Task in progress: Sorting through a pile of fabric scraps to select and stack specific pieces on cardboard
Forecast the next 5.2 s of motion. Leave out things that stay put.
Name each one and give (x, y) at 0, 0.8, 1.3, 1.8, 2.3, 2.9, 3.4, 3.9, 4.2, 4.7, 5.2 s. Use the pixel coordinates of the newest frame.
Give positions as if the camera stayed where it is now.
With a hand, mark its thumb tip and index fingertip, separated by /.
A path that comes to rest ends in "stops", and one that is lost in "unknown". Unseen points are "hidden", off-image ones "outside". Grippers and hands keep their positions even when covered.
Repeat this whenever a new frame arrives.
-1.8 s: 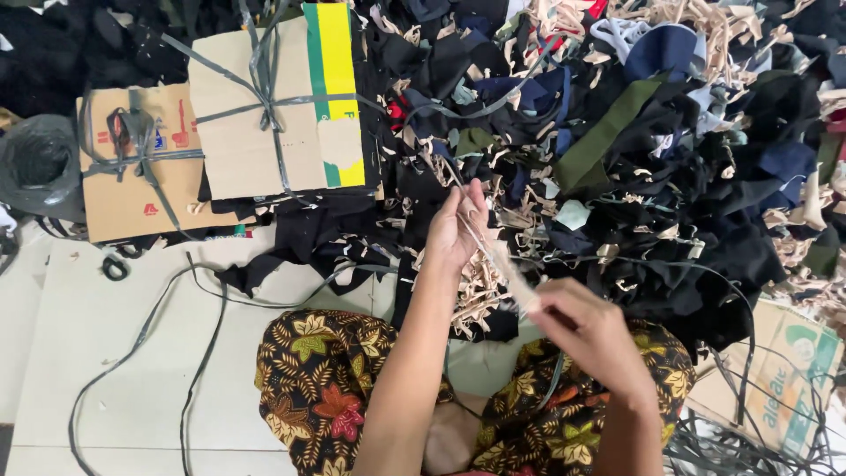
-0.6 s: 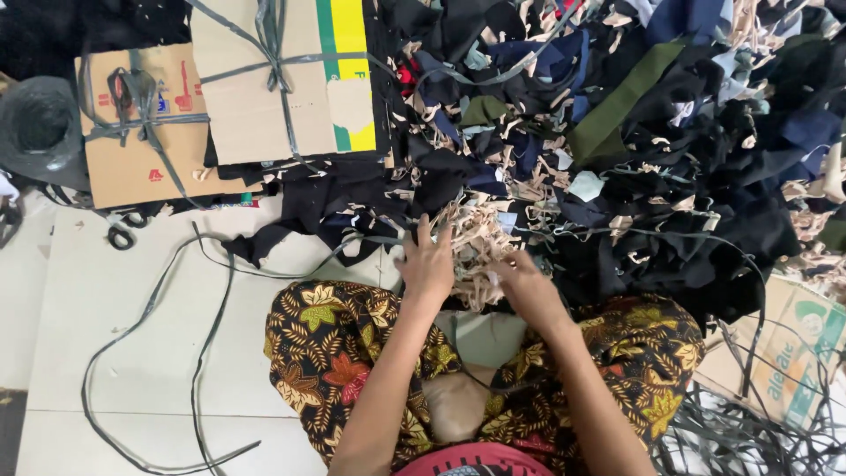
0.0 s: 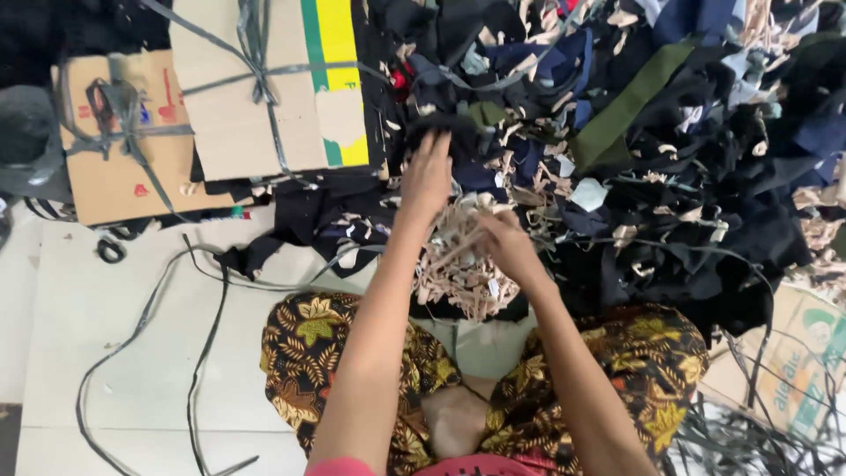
bunch of beige fabric scraps: (465, 260) (478, 264) (485, 263) (486, 274) (493, 272) (491, 271) (480, 263) (470, 282) stops
wide black fabric piece: (444, 135) (438, 175) (438, 175) (438, 175) (438, 175) (438, 175) (438, 175) (441, 178) (482, 184) (499, 254) (500, 283)
left hand: (446, 163)/(446, 135) (454, 221)/(452, 203) (458, 235)/(464, 212) (441, 261)/(447, 254) (487, 289)/(489, 248) (454, 295)/(483, 246) (486, 250)/(469, 213) (438, 174)/(426, 170) (485, 180)/(484, 174) (488, 228)/(487, 208) (503, 284)/(501, 257)
right hand: (481, 238)/(473, 219) (483, 230)/(490, 203) (506, 243)/(502, 225) (509, 264)/(503, 253) (482, 310)/(486, 283) (496, 289)/(500, 273) (475, 252)/(486, 221) (474, 245)/(494, 206) (476, 200)/(485, 180) (514, 208)/(511, 216) (513, 256)/(509, 251)

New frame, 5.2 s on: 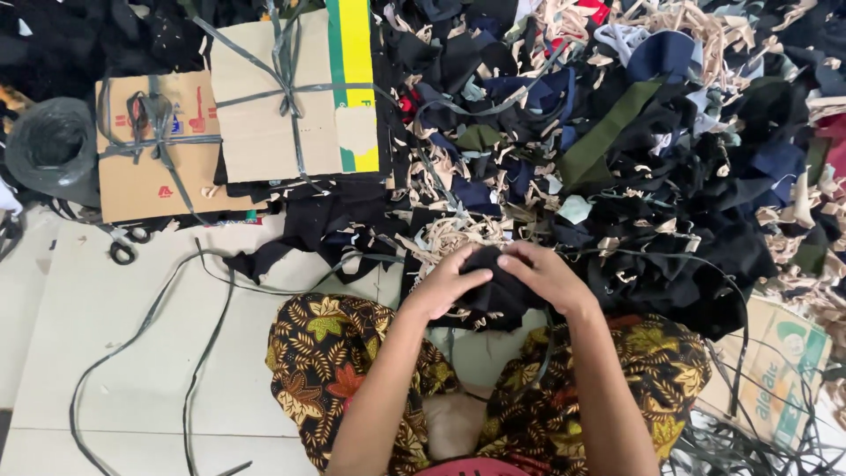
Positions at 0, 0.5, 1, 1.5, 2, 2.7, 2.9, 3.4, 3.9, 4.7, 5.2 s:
wide black fabric piece: (493, 284) (478, 253) (470, 233) (465, 228) (460, 231) (463, 235) (457, 230) (465, 231) (472, 235) stops
left hand: (495, 282)/(493, 258) (424, 236)/(415, 223) (399, 213)/(396, 196) (399, 208)/(400, 205) (405, 209)/(405, 200) (432, 224)/(422, 225) (427, 226)/(420, 227) (425, 232)/(407, 201) (430, 245)/(415, 203) (461, 220)/(448, 196) (487, 178)/(506, 185)
right hand: (505, 259)/(501, 255) (536, 235)/(546, 222) (533, 217)/(540, 203) (521, 219)/(528, 210) (432, 212)/(426, 194) (435, 209)/(431, 204) (473, 207)/(471, 193) (469, 247)/(484, 218) (468, 253)/(481, 223) (478, 206)/(474, 185) (547, 183)/(549, 176)

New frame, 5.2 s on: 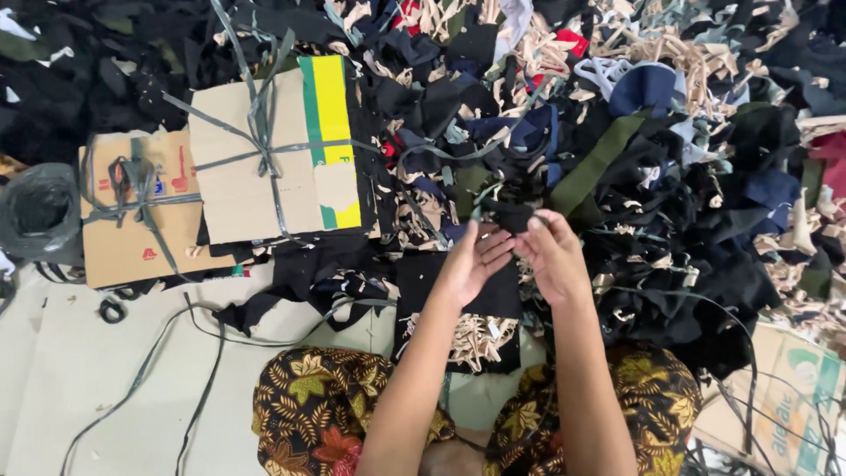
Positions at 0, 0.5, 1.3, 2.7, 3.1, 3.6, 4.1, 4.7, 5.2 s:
narrow black fabric piece: (513, 216) (469, 209) (514, 156) (511, 350) (510, 351) (493, 357) (476, 394) outside outside
long black fabric strip: hidden hidden hidden (581, 262) (602, 251) (602, 258) stops
left hand: (471, 218)/(492, 223) (466, 217)/(439, 194) (483, 218)/(474, 186) (460, 306)/(461, 297) (495, 332)/(493, 300) (468, 315)/(467, 298) (457, 330)/(457, 316) (467, 456)/(482, 450) (483, 462)/(490, 452)
right hand: (532, 223)/(534, 214) (489, 247)/(486, 221) (538, 184)/(538, 172) (614, 246)/(600, 247) (669, 234)/(703, 216) (528, 306)/(529, 300) (485, 332)/(483, 314) (431, 292)/(432, 290) (434, 324)/(428, 318)

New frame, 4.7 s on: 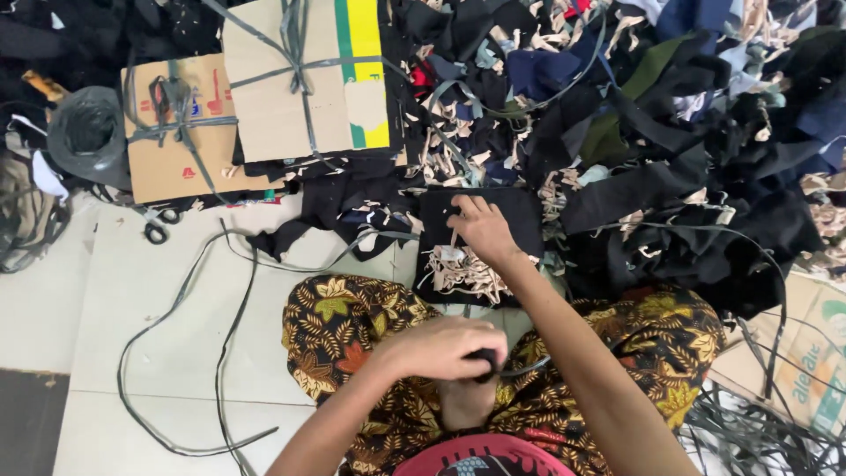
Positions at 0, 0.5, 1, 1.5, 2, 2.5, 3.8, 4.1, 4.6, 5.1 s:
narrow black fabric piece: (482, 361) (486, 362) (490, 265) (493, 243) (509, 266) (475, 263) stops
long black fabric strip: (632, 192) (632, 192) (632, 192) (632, 192) (632, 192) (632, 192) (638, 186) (604, 204) (677, 162) (670, 176)
left hand: (487, 363)/(502, 359) (503, 366)/(510, 357) (451, 239)/(456, 228) (425, 256)/(432, 256) (461, 278)/(470, 255) (480, 297)/(477, 259) (567, 255)/(573, 221) (545, 249)/(553, 204) (542, 256)/(544, 223) (540, 206)/(542, 198)
right hand: (456, 227)/(457, 224) (459, 254)/(453, 247) (531, 277)/(530, 263) (552, 253)/(552, 252) (555, 256)/(554, 247) (484, 231)/(487, 226) (607, 215)/(626, 193) (566, 239)/(553, 215) (699, 184)/(697, 151) (565, 167)/(566, 144)

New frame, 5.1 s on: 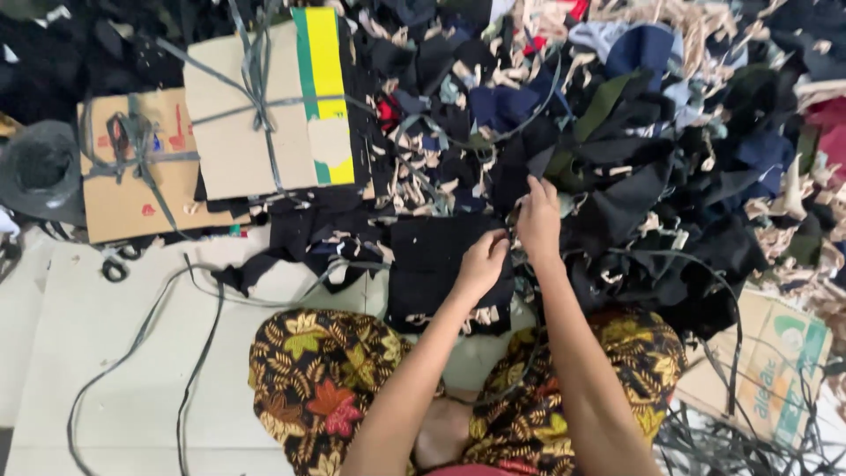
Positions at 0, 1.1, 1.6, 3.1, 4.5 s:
black fabric patch: (516, 175) (476, 328) (468, 316) (453, 307) (453, 307)
left hand: (506, 239)/(508, 230) (459, 303)/(461, 294) (444, 306)/(444, 297) (459, 293)/(442, 256) (396, 220)/(387, 213)
right hand: (528, 200)/(528, 179) (496, 312)/(486, 284) (497, 319)/(500, 311) (447, 291)/(451, 260) (509, 297)/(519, 289)

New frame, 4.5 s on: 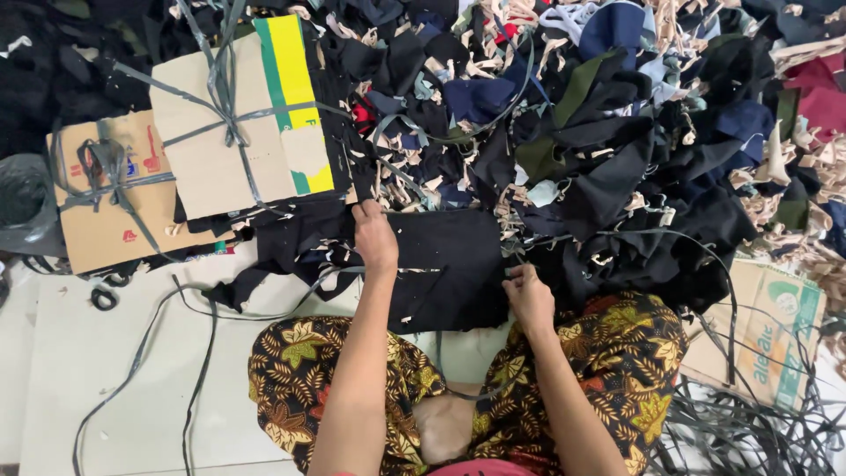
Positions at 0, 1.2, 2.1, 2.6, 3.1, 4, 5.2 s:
ale-ale printed cardboard sheet: (753, 331) (753, 331) (753, 331) (753, 331) (745, 319) (681, 359) (715, 259)
left hand: (385, 218)/(375, 211) (455, 263)/(436, 226) (459, 278)/(451, 251) (749, 363)/(746, 341) (701, 333)/(684, 305) (649, 363)/(599, 285) outside/(673, 470)
right hand: (505, 284)/(514, 275) (487, 264)/(479, 252) (462, 284)/(459, 265) (769, 348)/(770, 336) (791, 355)/(802, 359) (693, 379)/(688, 344) outside

